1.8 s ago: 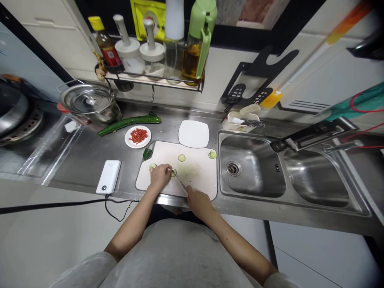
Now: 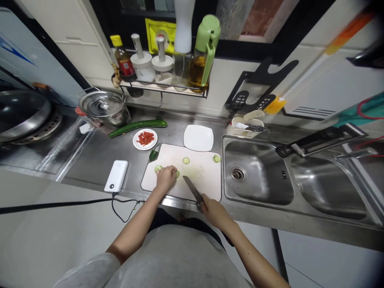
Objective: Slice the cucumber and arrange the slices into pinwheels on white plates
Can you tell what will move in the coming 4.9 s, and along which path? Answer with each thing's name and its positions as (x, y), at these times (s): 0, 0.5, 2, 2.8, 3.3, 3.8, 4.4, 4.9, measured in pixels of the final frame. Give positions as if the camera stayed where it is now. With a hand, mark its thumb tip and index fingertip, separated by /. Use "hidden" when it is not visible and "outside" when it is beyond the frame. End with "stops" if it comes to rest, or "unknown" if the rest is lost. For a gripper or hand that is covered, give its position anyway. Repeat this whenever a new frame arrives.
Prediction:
black-handled kitchen knife: (197, 194) (197, 190) (211, 190) (192, 189) (190, 188) (189, 188) (188, 187) (191, 192)
thin cucumber slice: (186, 160) (186, 160) (186, 164) (177, 173) stops
thin cucumber slice: (176, 174) (159, 169) stops
left hand: (174, 172)/(176, 171) (155, 167)/(157, 165) (184, 161)/(186, 160) (170, 170)/(173, 170) (174, 173)/(174, 171) stops
right hand: (203, 203)/(200, 200) (204, 198)/(202, 197) (212, 199)/(210, 195) (197, 197)/(195, 194) (194, 195)/(192, 192) (194, 194)/(192, 192) (194, 196)/(191, 192) (197, 200)/(193, 193)

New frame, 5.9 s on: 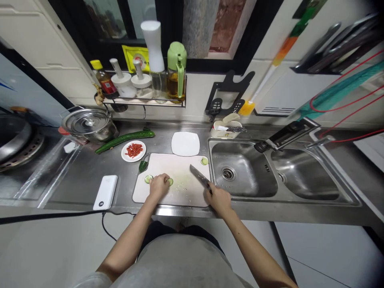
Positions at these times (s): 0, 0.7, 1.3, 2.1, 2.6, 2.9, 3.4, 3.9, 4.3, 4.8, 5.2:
white square plate: (185, 144) (185, 144) (185, 144) (183, 158) (181, 169) (178, 178) (178, 181) stops
thin cucumber slice: (170, 182) (157, 180) (156, 179) (153, 179) (153, 179) (156, 178) (164, 179) (172, 176) (176, 173) stops
left hand: (168, 181)/(169, 179) (156, 178)/(155, 178) (153, 177)/(154, 175) (152, 176)/(152, 175) (151, 176)/(152, 174) (155, 176)/(155, 174) (163, 177)/(163, 175) (172, 173)/(170, 170) (174, 170)/(171, 166) (172, 168)/(171, 166) (173, 167)/(173, 167)
right hand: (208, 190)/(209, 186) (202, 187)/(207, 181) (200, 148)/(203, 145) unknown

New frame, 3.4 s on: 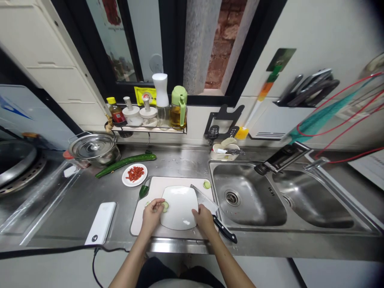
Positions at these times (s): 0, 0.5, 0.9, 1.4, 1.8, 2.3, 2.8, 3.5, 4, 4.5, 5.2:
thin cucumber slice: (164, 206) (174, 202) (177, 199) (175, 196) (176, 199) (175, 194) stops
left hand: (164, 203)/(164, 201) (173, 199)/(171, 196) (176, 196)/(172, 191) (174, 194)/(173, 191) (175, 193)/(174, 192) (176, 194)/(171, 187) (177, 195)/(174, 188) (175, 193)/(175, 186) stops
right hand: (195, 209)/(196, 212) (188, 195)/(186, 193) (179, 194)/(178, 197) (180, 193)/(178, 196) (181, 195)/(178, 199) (179, 197)/(178, 199) (179, 198)/(178, 200) (178, 192)/(178, 194) stops

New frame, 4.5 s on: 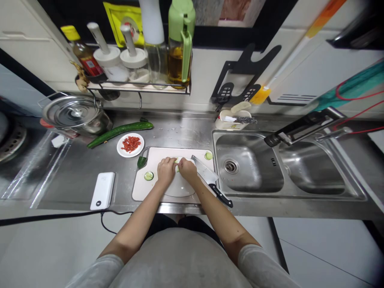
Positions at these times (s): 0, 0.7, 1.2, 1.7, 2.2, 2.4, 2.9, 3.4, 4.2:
thin cucumber slice: (149, 176) (149, 176) (149, 176) (149, 176) (149, 176) (149, 176) (150, 176) (163, 180) (171, 176)
left hand: (176, 163)/(176, 160) (176, 162)/(176, 159) (175, 163)/(176, 159) (160, 168)/(160, 165) (148, 179)/(145, 173) (149, 178)/(144, 173) (147, 178)/(146, 175) (161, 180)/(160, 179) (170, 180)/(169, 170)
right hand: (180, 163)/(181, 164) (181, 163)/(181, 163) (181, 163)/(182, 163) (188, 163)/(188, 164) (204, 181)/(202, 182) (201, 182)/(200, 183) (191, 183)/(190, 185) (166, 179)/(164, 176) (174, 177)/(173, 178)

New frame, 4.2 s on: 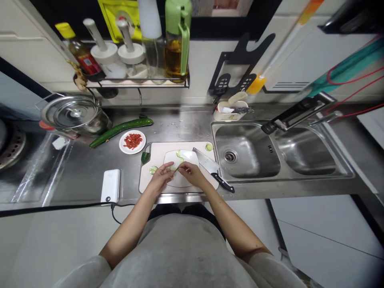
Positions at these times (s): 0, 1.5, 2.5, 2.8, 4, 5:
thin cucumber slice: (176, 169) (180, 155) stops
left hand: (176, 172)/(174, 163) (177, 158)/(179, 152) (179, 159)/(181, 156) (179, 159)/(181, 156) (171, 164)/(171, 162) (154, 172)/(150, 167)
right hand: (179, 169)/(178, 170) (182, 156)/(182, 155) (182, 155)/(184, 154) (184, 154)/(185, 153) (202, 151)/(201, 152) (199, 177)/(198, 176)

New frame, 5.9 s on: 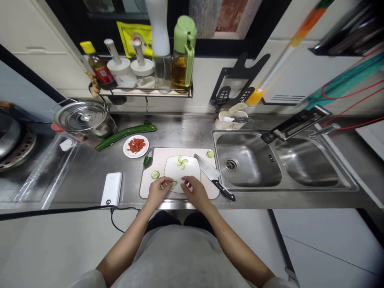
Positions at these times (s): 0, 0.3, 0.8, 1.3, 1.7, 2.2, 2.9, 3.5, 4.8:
thin cucumber slice: (173, 184) (178, 187) (177, 185) (178, 184) (181, 177) (191, 173) (194, 175) stops
left hand: (172, 183)/(172, 180) (178, 186)/(177, 184) (174, 179)/(174, 179) (178, 181)/(175, 174) (183, 179)/(181, 171) (192, 174)/(194, 168) stops
right hand: (183, 184)/(182, 180) (180, 185)/(178, 185) (182, 182)/(180, 184) (182, 184)/(181, 185) (187, 182)/(187, 184) (197, 176)/(196, 178) (198, 175)/(197, 176) (197, 175)/(196, 176) (203, 173)/(199, 173)

